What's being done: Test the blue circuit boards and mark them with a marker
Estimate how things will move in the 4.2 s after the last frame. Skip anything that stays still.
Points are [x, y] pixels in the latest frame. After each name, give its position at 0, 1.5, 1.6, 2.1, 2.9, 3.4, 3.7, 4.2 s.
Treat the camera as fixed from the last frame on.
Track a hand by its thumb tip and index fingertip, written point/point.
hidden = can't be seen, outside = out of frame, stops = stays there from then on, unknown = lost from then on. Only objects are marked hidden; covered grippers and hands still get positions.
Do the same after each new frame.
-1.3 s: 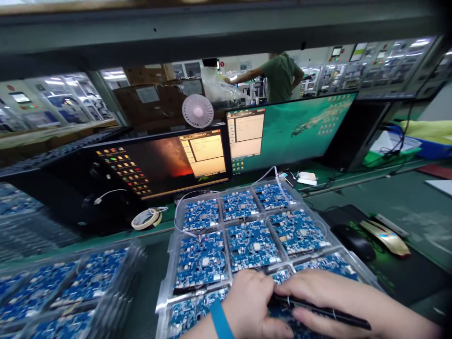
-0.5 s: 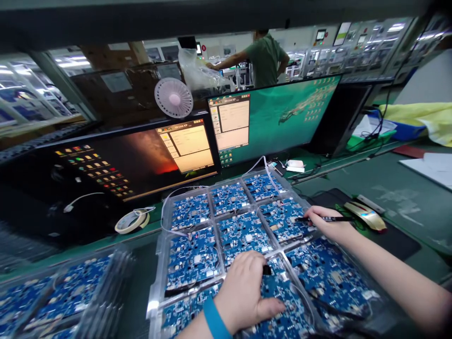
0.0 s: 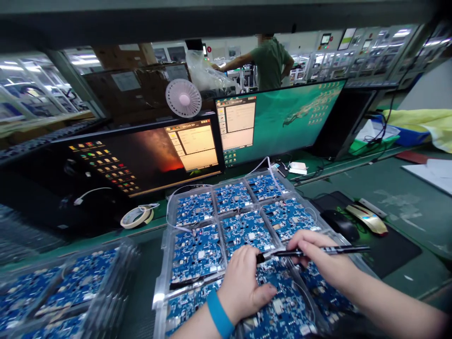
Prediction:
black marker pen: [318, 251] [292, 279] [295, 281] [300, 286] [290, 279] stops
white test cable: [268, 160] [267, 160] [267, 160] [261, 160] [267, 152] [268, 152] [263, 151] [264, 153]
left hand: [277, 295]/[264, 263] [266, 307]/[262, 281] [270, 311]/[262, 282] [273, 312]/[263, 281] [266, 302]/[262, 275] [267, 308]/[263, 276] stops
right hand: [296, 240]/[290, 251] [287, 214]/[288, 214] [284, 211]/[289, 212] [282, 202]/[286, 208] [262, 174]/[264, 178] [262, 174]/[264, 178] [261, 176]/[264, 180] [266, 176]/[268, 177]

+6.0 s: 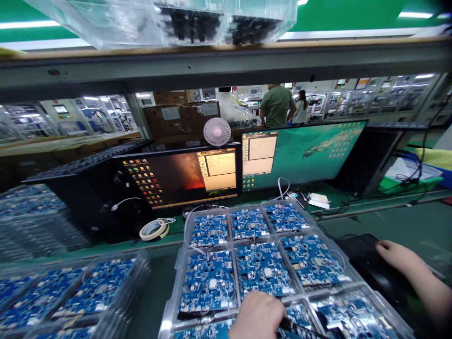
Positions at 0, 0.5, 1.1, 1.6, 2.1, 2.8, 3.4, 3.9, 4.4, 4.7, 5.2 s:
black marker pen: [304, 331] [304, 331] [318, 323] outside outside [240, 300] [246, 283] [244, 295] [242, 314] [237, 325] [228, 338]
gold computer mouse: [390, 254] [388, 251] [397, 264] [405, 277] stops
left hand: outside/[281, 323] outside/[282, 323] outside/[282, 324] outside outside outside/[219, 334] outside/[219, 333] outside/[212, 330] outside/[216, 334] outside outside
right hand: [376, 246]/[376, 249] [372, 245]/[374, 245] [324, 173]/[317, 173] outside unknown

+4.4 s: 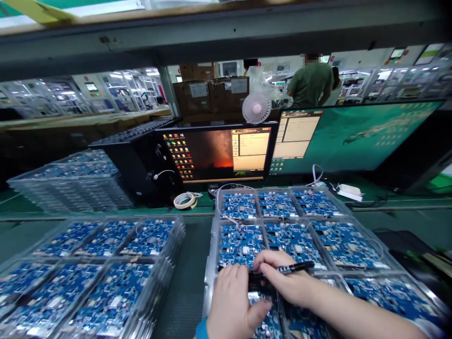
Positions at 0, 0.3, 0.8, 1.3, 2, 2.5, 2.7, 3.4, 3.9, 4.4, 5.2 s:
black marker pen: [284, 269] [280, 277] [274, 284] [269, 262] [275, 265] [275, 266] [275, 267] [275, 266] [275, 265] [274, 266] [273, 259]
left hand: [271, 309]/[255, 281] [267, 318]/[258, 290] [250, 309]/[264, 298] [263, 297]/[250, 273] [274, 305]/[253, 275] [275, 306]/[252, 277] [274, 306]/[253, 277] [273, 306]/[254, 276] [273, 304]/[254, 275] [271, 301]/[254, 276] [269, 293]/[253, 272]
right hand: [260, 265]/[255, 272] [255, 274]/[240, 266] [249, 287]/[232, 277] [240, 232]/[244, 231] [237, 212]/[240, 218] [237, 192]/[240, 197] stops

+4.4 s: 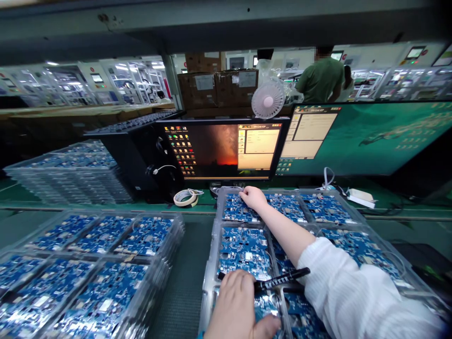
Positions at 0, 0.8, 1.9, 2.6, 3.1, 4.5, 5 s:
black marker pen: [282, 280] [281, 272] [265, 217] [264, 217] [264, 216] [307, 225] [329, 247]
left hand: [281, 326]/[258, 288] [279, 316]/[257, 284] [261, 234]/[246, 226] [260, 233]/[246, 227] [261, 233]/[246, 229] [306, 245]/[281, 230] [326, 265]/[296, 248]

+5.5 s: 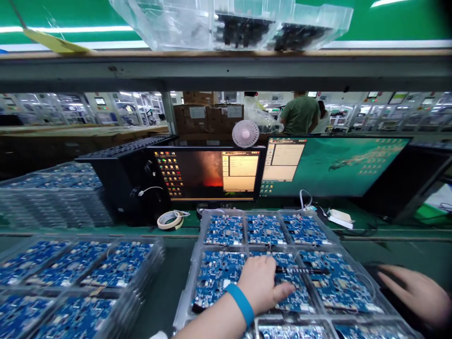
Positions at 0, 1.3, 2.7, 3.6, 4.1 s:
black marker pen: [302, 270] [303, 265] [341, 229] [310, 259] [308, 292]
black computer mouse: [399, 294] [412, 308] stops
left hand: [296, 290]/[275, 275] [297, 286]/[280, 273] [290, 276]/[278, 266] [293, 282]/[280, 265] [294, 294]/[288, 286]
right hand: [374, 271]/[372, 266] [289, 265]/[277, 264] [329, 225]/[319, 228] [293, 252]/[287, 260] [286, 282]/[268, 260]

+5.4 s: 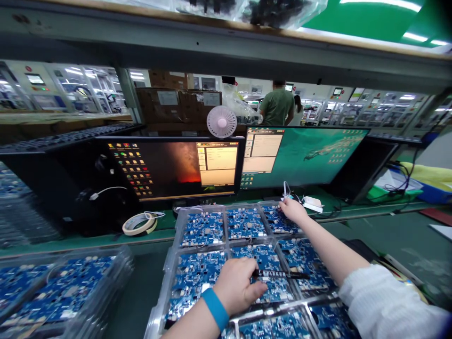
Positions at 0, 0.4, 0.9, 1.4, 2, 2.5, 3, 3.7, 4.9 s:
black marker pen: [280, 274] [281, 274] [284, 277] [285, 276] [284, 275] [280, 265] [280, 268] [280, 266] [299, 287]
white test cable: [285, 185] [264, 175] [262, 180] [263, 182] [259, 179] [263, 183] stops
gold computer mouse: [400, 282] [400, 282] [400, 282] [400, 282] [400, 282] [392, 275] [385, 269] hidden [397, 300]
left hand: [267, 287]/[257, 281] [267, 287]/[258, 279] [266, 287]/[258, 281] [268, 286]/[259, 281] [268, 286]/[258, 281] [267, 285]/[257, 279] [268, 286]/[256, 278] [266, 284]/[257, 274] [269, 304]/[255, 274]
right hand: [280, 203]/[283, 208] [253, 202]/[257, 206] [244, 207]/[249, 213] [244, 207]/[248, 212] [241, 211]/[246, 215] [313, 216]/[314, 218] [366, 262]/[366, 266] [318, 241]/[309, 232] [291, 292]/[267, 278]

